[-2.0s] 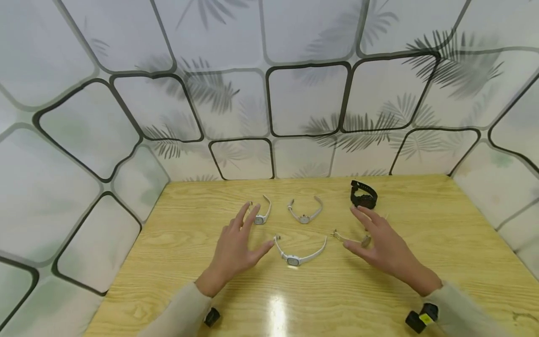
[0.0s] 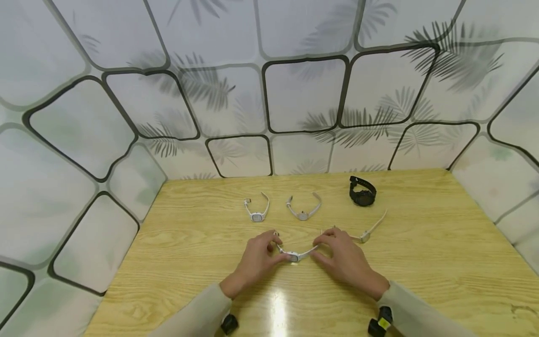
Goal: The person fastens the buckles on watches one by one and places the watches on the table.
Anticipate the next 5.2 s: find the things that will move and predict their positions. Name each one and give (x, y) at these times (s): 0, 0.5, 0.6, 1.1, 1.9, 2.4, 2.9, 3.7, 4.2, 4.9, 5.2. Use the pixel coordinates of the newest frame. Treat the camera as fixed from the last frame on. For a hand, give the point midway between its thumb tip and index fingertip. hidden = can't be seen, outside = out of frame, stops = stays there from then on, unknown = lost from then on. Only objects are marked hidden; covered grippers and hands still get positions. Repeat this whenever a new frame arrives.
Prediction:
white watch with rectangular face: (293, 256) (292, 256) (292, 256) (293, 255) (294, 252) (295, 240) (295, 239) (295, 240) stops
left hand: (287, 251) (285, 249) (285, 249) (284, 248) (283, 246) (285, 235) (284, 229) (288, 223) (287, 216) (287, 213) (289, 213)
right hand: (311, 250) (312, 250) (312, 250) (312, 250) (310, 246) (313, 234) (316, 214) (312, 214) (311, 214) (306, 218) (303, 221)

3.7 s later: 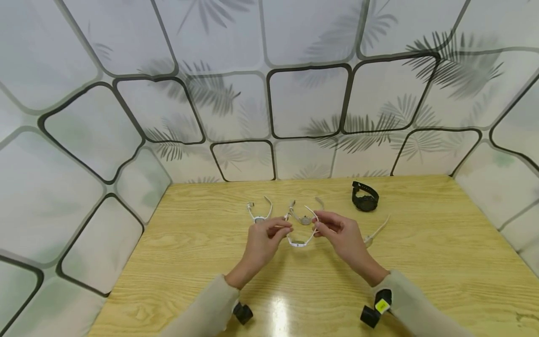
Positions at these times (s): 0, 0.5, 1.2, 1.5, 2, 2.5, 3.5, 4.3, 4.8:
right hand: (314, 217) (314, 218) (309, 222) (306, 224) (306, 223) (305, 224) (302, 226) (304, 230) (304, 231)

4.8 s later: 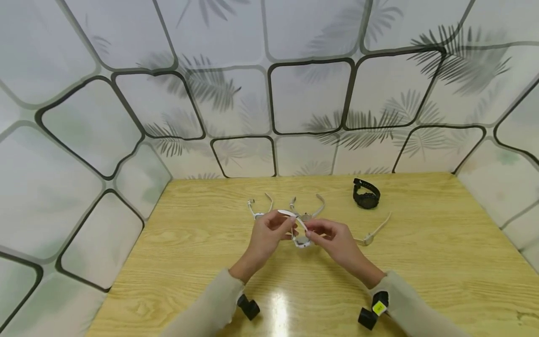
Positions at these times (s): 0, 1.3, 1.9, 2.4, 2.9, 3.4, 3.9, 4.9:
white watch with rectangular face: (302, 242) (297, 231) stops
right hand: (305, 229) (299, 207) (287, 211) (293, 206) (300, 204) (300, 204) (298, 206) (302, 207)

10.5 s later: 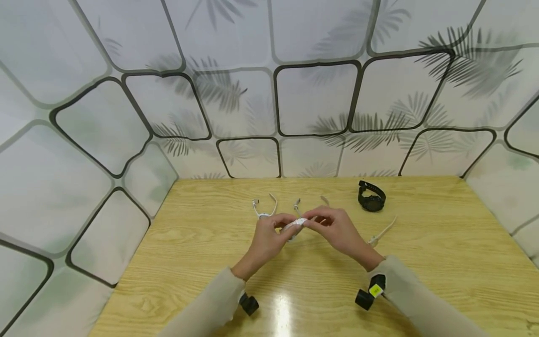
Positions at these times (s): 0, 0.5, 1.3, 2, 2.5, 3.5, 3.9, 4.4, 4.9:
white watch with rectangular face: (295, 231) (294, 236) (294, 240) (293, 238) (293, 240) (289, 242) (287, 246) stops
left hand: (301, 224) (299, 224) (297, 222) (294, 218) (293, 218) (287, 233) (285, 237) stops
right hand: (303, 220) (302, 219) (298, 220) (298, 219) (296, 227) (292, 230) (289, 234) stops

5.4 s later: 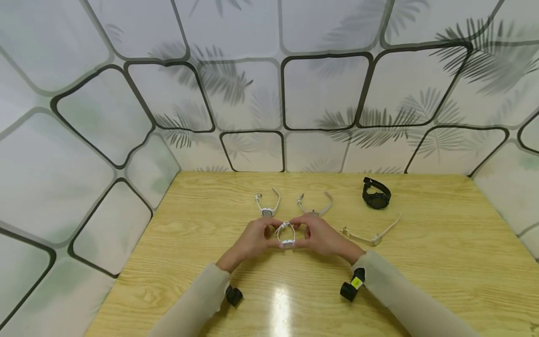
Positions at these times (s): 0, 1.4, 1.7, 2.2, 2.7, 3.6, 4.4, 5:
left hand: (285, 236) (285, 236) (285, 236) (284, 230) (287, 215) (315, 208) (339, 211) (359, 219)
right hand: (288, 235) (289, 235) (289, 234) (290, 228) (297, 214) (356, 207) (385, 212) (383, 217)

